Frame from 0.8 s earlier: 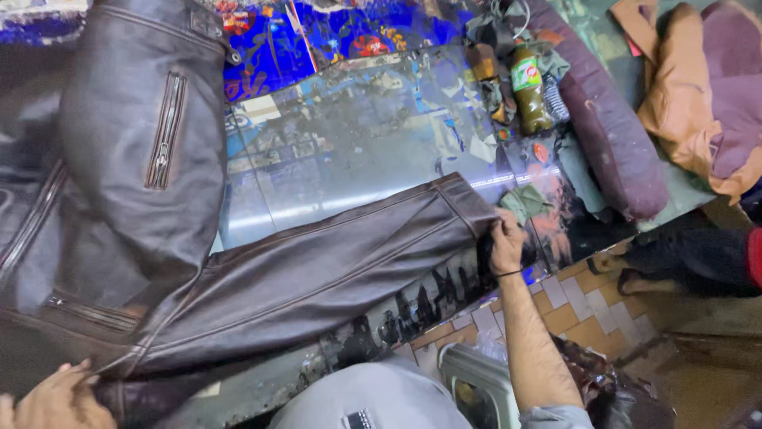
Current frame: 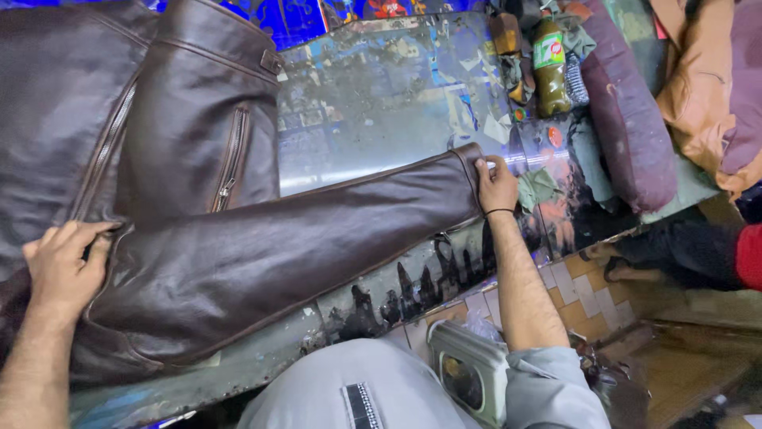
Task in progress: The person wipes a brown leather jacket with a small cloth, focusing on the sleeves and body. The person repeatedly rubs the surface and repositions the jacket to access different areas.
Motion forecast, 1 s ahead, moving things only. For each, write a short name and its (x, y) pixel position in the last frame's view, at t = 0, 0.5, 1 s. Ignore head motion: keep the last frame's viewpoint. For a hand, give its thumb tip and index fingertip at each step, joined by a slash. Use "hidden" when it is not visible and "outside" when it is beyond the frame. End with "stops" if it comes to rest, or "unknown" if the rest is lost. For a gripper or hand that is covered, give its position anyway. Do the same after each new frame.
brown leather jacket: (167, 197) (127, 212) (156, 223)
left hand: (112, 234)/(114, 229) (88, 258)/(89, 248) (281, 279)/(255, 238)
right hand: (481, 155)/(492, 150) (298, 297)/(286, 239) (368, 244)/(366, 196)

